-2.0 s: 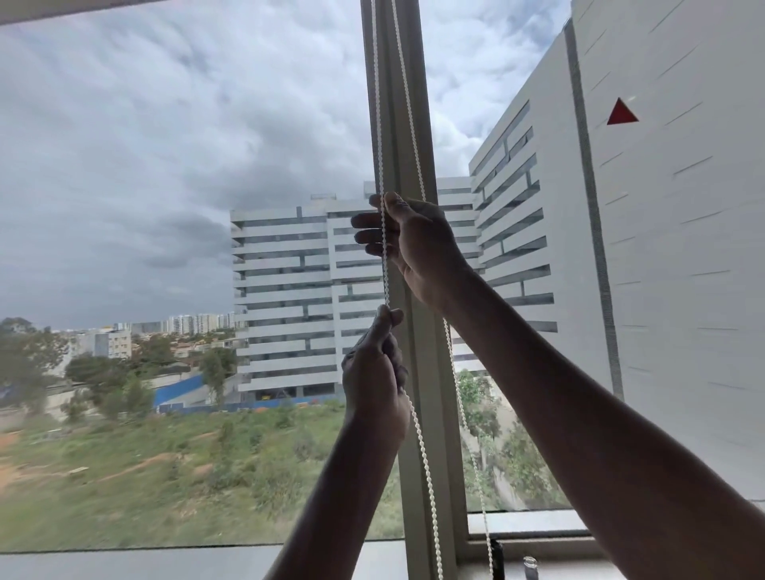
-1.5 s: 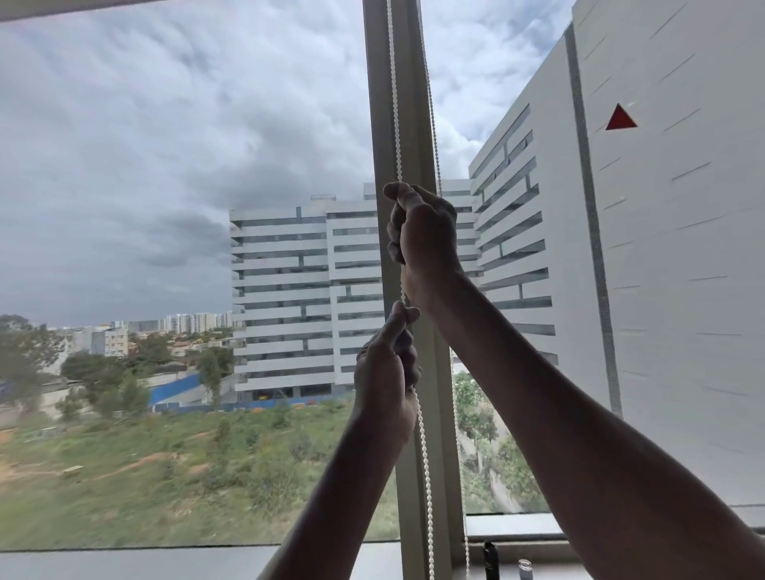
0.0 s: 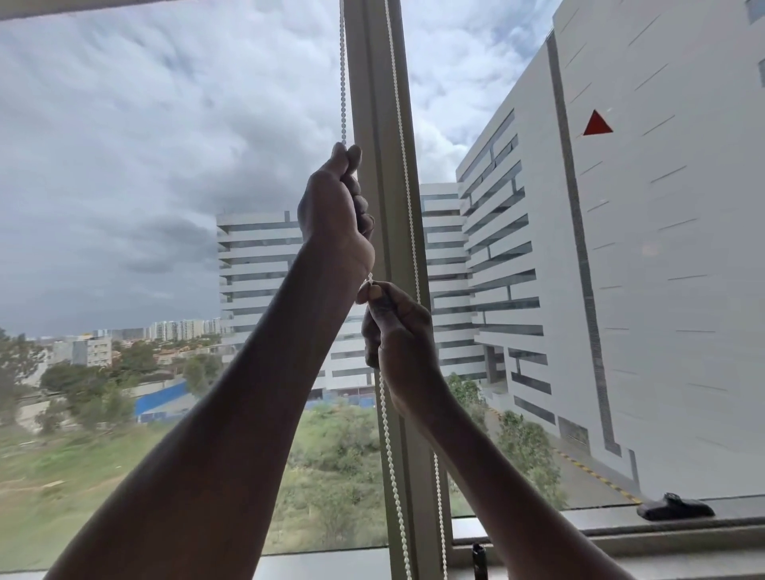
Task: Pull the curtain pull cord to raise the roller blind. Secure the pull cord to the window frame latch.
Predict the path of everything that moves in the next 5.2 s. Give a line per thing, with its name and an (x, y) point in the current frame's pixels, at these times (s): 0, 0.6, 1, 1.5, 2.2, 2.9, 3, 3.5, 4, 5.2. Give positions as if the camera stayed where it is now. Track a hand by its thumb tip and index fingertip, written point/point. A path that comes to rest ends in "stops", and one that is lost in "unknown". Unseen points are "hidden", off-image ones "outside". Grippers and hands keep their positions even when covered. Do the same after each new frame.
white beaded pull cord: (369, 277) (365, 307) (367, 386) (376, 392) (412, 426) (420, 441) (417, 445) (410, 460) (403, 471) (381, 487)
black cylindrical cord weight: (479, 563) (479, 563) (479, 563) (479, 563) (479, 563) (479, 563) (479, 563) (478, 564) (477, 554) outside
left hand: (347, 154)/(364, 159) (348, 187)/(369, 191) (362, 307)/(380, 312) (376, 420)/(396, 429) (428, 574)/outside outside outside outside outside outside
right hand: (371, 292)/(351, 303) (365, 319)/(343, 326) (365, 404)/(359, 431) (381, 507)/(371, 530) outside outside outside (481, 578)/(489, 555) (470, 565)/(470, 553) outside/(456, 579)

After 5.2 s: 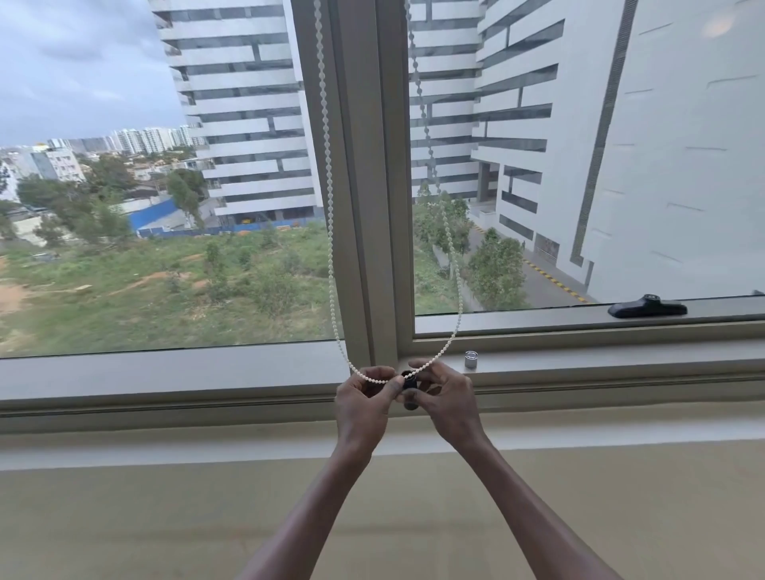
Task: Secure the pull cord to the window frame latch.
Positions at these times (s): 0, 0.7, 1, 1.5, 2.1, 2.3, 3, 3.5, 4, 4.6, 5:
white beaded pull cord: (331, 287) (287, 297) (272, 298) (270, 295) (231, 292) (224, 293) (260, 294) (277, 297) (246, 299) stops
black cylindrical cord weight: (410, 389) (387, 405) (374, 409) (354, 411) (352, 394) (351, 390) (363, 383) (368, 383) (352, 378) (347, 386) (341, 384)
small silver cap: (471, 360) (471, 360) (471, 360) (471, 360) (471, 360) (471, 360) (471, 358) (452, 347) (388, 414) (336, 344) (345, 352)
left hand: (400, 379)/(396, 378) (386, 398)/(380, 389) (370, 394)/(366, 390) (352, 388)/(357, 380) (346, 364)/(359, 366) (347, 361)/(356, 363) (361, 358)/(367, 359) (366, 360)/(370, 359) (349, 354)/(354, 356) (340, 362)/(346, 355) (334, 360)/(340, 355)
right hand: (401, 397)/(410, 368) (382, 403)/(388, 378) (372, 402)/(374, 379) (365, 381)/(360, 380) (367, 384)/(361, 373) (370, 394)/(370, 361) (466, 367)/(473, 353) (445, 351)/(445, 339) (392, 412)/(385, 408) (345, 338)/(327, 315) (353, 346)/(343, 336)

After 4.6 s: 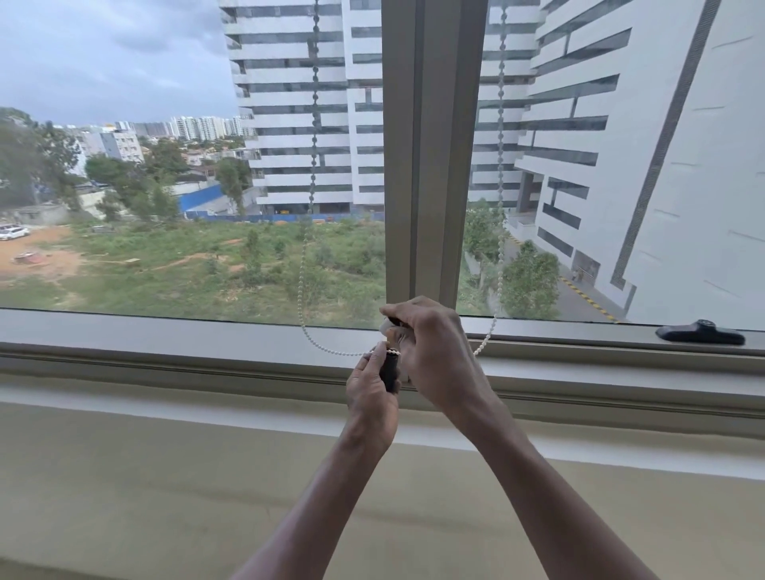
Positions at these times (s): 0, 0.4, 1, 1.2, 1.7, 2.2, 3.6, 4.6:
white beaded pull cord: (301, 281) (303, 279) (317, 277) (295, 274) (277, 270) (279, 270) (311, 271) (412, 281)
black cylindrical cord weight: (390, 371) (385, 368) (388, 369) (389, 368) (390, 362) (391, 363) (399, 371) (415, 422)
small silver cap: (391, 328) (394, 338) (394, 344) (396, 341) (393, 335) (396, 341) (402, 338) (413, 401)
left hand: (385, 348)/(390, 342) (380, 345)/(386, 342) (382, 345)/(397, 341) (382, 347)/(398, 338) (380, 340)/(395, 333) (386, 349)/(389, 334) (406, 355)/(408, 343) (411, 415)/(416, 401)
right hand: (400, 323)/(385, 300) (403, 332)/(394, 323) (399, 341)/(391, 326) (403, 339)/(391, 324) (398, 332)/(395, 313) (397, 338)/(396, 323) (406, 353)/(416, 367) (405, 416)/(407, 406)

